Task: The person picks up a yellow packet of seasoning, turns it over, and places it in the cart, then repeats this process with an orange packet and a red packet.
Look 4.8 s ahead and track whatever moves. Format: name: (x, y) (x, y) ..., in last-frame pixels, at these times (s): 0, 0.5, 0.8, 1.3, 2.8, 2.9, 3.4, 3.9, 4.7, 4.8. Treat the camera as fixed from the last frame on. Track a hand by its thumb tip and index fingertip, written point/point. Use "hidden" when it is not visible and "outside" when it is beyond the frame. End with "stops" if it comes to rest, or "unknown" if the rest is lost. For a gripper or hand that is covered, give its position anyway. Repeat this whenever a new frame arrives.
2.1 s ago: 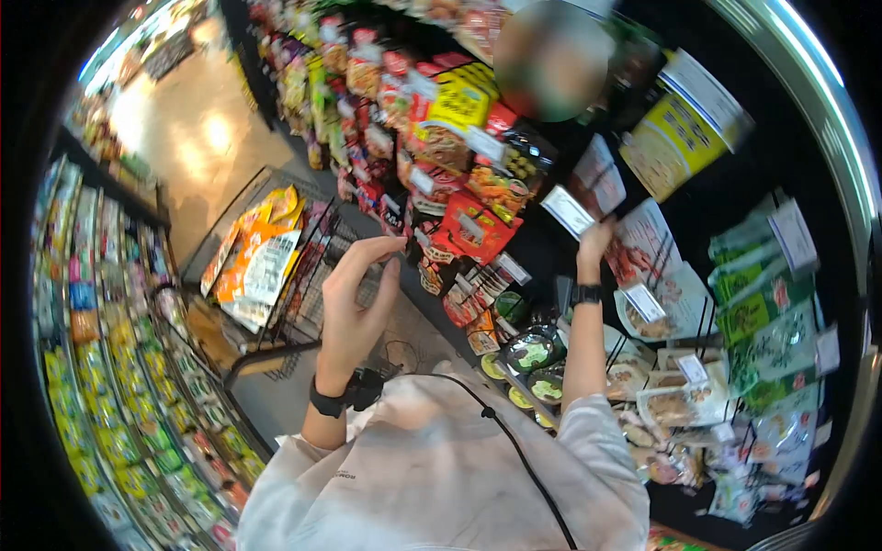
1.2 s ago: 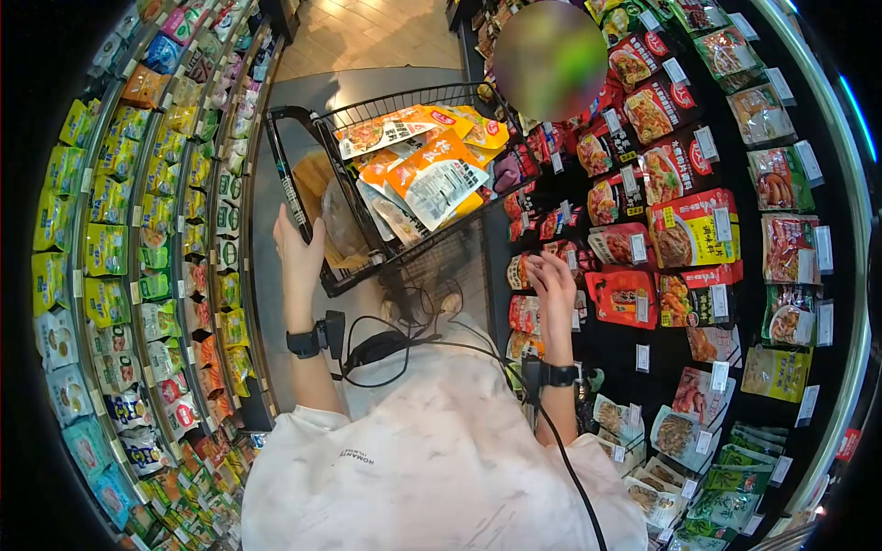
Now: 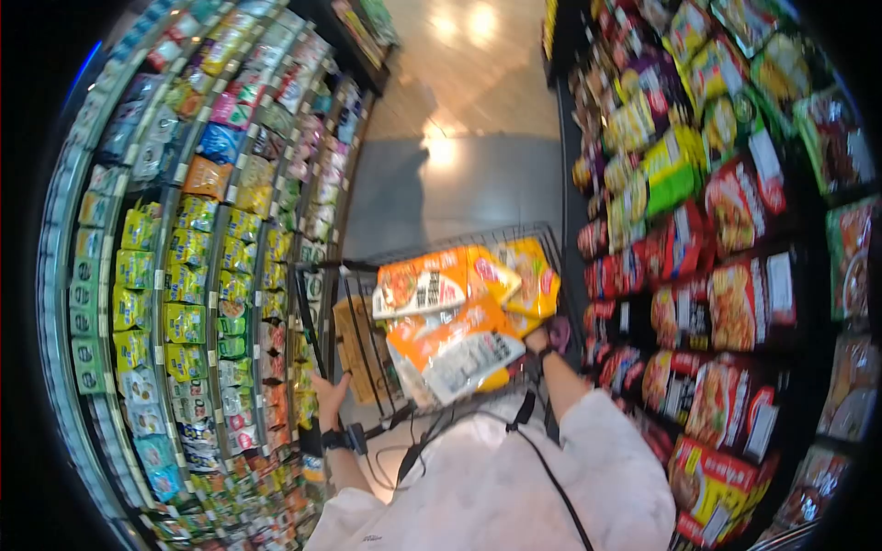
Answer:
white and red braising sauce pouch: hidden hidden (522, 361) (500, 417) outside outside outside stops
left hand: (348, 375)/(310, 370) (348, 369)/(312, 362) (344, 363)/(308, 355) (374, 406)/(370, 378) unknown
right hand: (515, 323)/(520, 314) (516, 331)/(516, 327) (533, 331)/(529, 334) (523, 429)/(518, 415) outside outside outside stops

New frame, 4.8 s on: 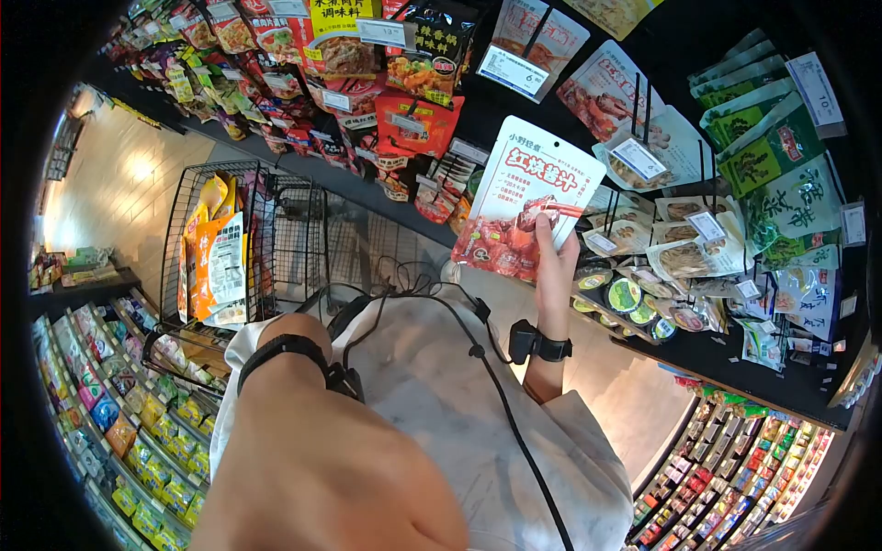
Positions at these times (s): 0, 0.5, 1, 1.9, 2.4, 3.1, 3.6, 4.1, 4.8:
white and red braising sauce pouch: (526, 201) (527, 206) (529, 212) (593, 211) (603, 187) (609, 111) (611, 99) stops
left hand: outside outside outside (572, 397)/(663, 313) (576, 208)/(573, 191) (549, 186)/(536, 153) (409, 227)/(404, 200) (234, 349)/(229, 355) (171, 373)/(179, 385)
right hand: (541, 219)/(540, 210) (542, 224)/(541, 215) (546, 229)/(541, 220) (603, 229)/(594, 226) (618, 202)/(605, 206) (621, 128)/(608, 129) (613, 133)/(623, 127) (431, 184)/(429, 172) (247, 197)/(246, 197)

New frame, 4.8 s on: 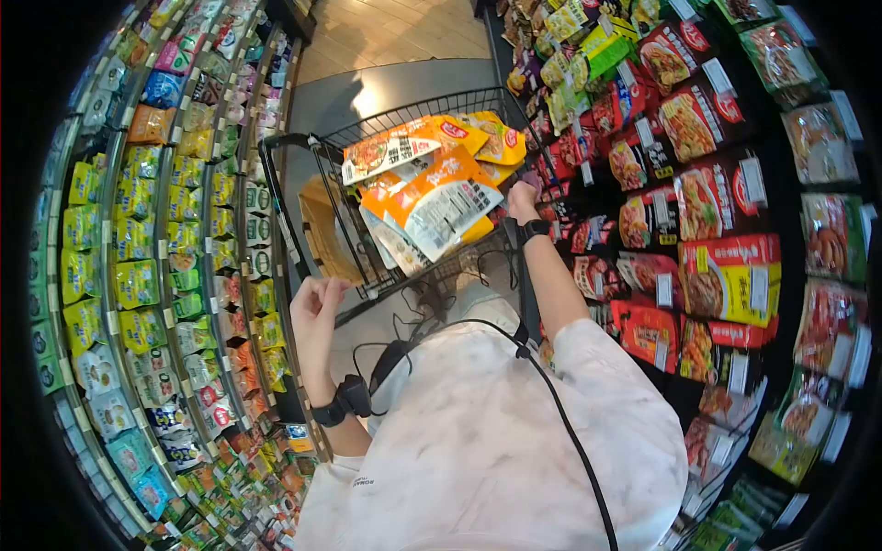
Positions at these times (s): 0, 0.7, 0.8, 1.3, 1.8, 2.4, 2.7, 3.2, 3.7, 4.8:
white and red braising sauce pouch: hidden hidden hidden (508, 203) (520, 190) (561, 405) (616, 460) (658, 485) (664, 486) (670, 489)
left hand: (334, 279)/(328, 301) (359, 220)/(354, 238) (375, 208)/(366, 225) (421, 178)/(405, 200) (424, 246)/(415, 248) (571, 422)/(576, 403) (625, 471)/(629, 457) (669, 498)/(672, 489) (672, 496)/(677, 487) (680, 497)/(701, 489)
right hand: (511, 184)/(509, 181) (480, 198)/(478, 188) (483, 197)/(479, 185) (507, 199)/(505, 203) (537, 208)/(546, 206) (575, 441)/(598, 431) (638, 484)/(657, 482) (661, 503)/(664, 495) (671, 504)/(672, 498) (681, 501)/(681, 498)

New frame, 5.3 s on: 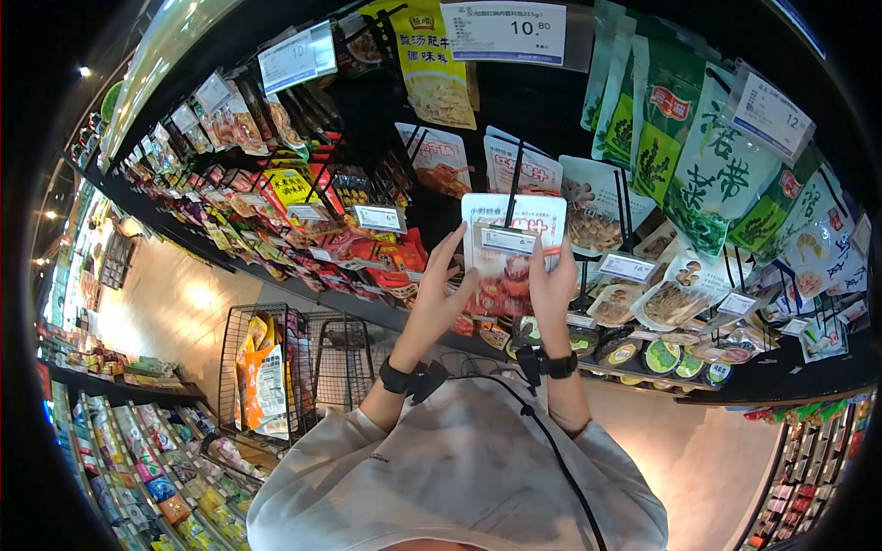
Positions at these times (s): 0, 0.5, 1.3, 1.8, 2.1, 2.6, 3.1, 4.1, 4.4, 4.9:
white and red braising sauce pouch: (513, 253) (522, 183) (512, 186) stops
left hand: (473, 272)/(463, 229) (431, 286)/(416, 253) (274, 379)/(273, 377) (217, 445)/(219, 453) (237, 472)/(241, 491) (264, 469)/(265, 490) stops
right hand: (536, 238)/(542, 239) (538, 183)/(544, 182) (420, 293)/(419, 294) (256, 356)/(255, 357) (263, 338)/(261, 337) (292, 353)/(296, 345) (288, 352)/(290, 347) (309, 358)/(318, 355) (300, 359)/(306, 363) (294, 354)/(300, 359)

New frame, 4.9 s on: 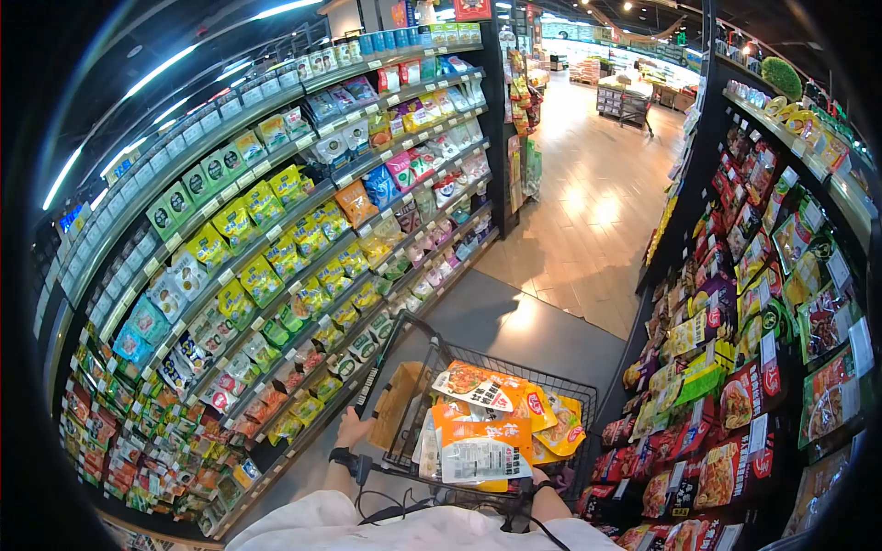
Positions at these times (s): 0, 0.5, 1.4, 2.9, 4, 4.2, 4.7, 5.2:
white and red braising sauce pouch: hidden hidden hidden hidden (399, 543) outside hidden hidden
left hand: (375, 420)/(352, 408) (376, 421)/(352, 408) (375, 419)/(354, 411) (373, 421)/(354, 407) (425, 539)/(448, 527) outside/(458, 545) outside unknown
right hand: (523, 461)/(516, 463) (519, 463)/(516, 467) (524, 460)/(521, 465) (532, 460)/(536, 459) (443, 550)/(457, 547) outside outside unknown

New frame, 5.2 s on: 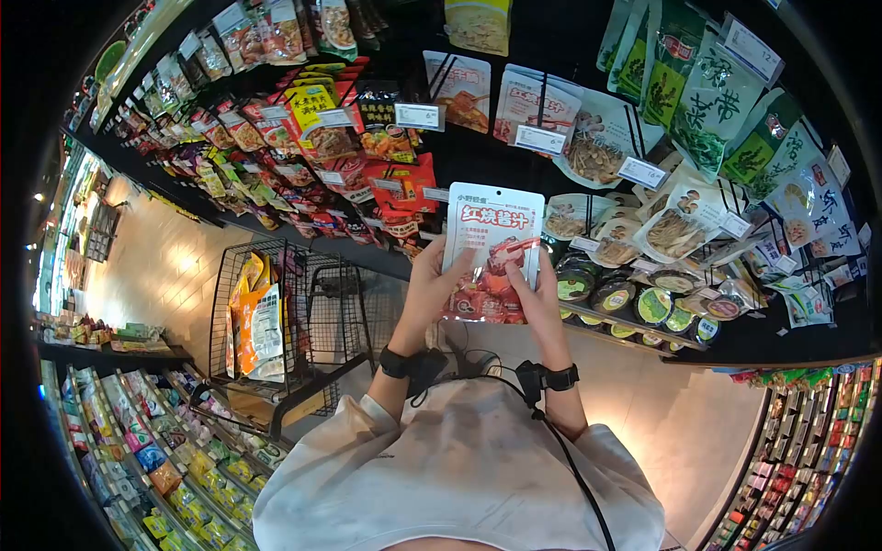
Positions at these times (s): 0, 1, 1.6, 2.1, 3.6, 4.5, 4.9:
white and red braising sauce pouch: (491, 253) (502, 114) (558, 131) (560, 106) (371, 149) hidden hidden
yellow seasoning packet: (254, 271) (254, 271) (254, 271) (254, 271) (254, 271) (246, 272) (230, 276)
left hand: (472, 255)/(472, 239) (506, 191)/(504, 167) (522, 168)/(512, 161) (499, 175)/(474, 153) (207, 378)/(213, 391) (244, 419)/(254, 439) (244, 422)/(251, 429)
right hand: (511, 264)/(517, 248) (536, 193)/(551, 177) (546, 188)/(548, 170) (549, 139)/(552, 133) (253, 262)/(255, 263) (253, 274)/(259, 275) (231, 289)/(241, 294)

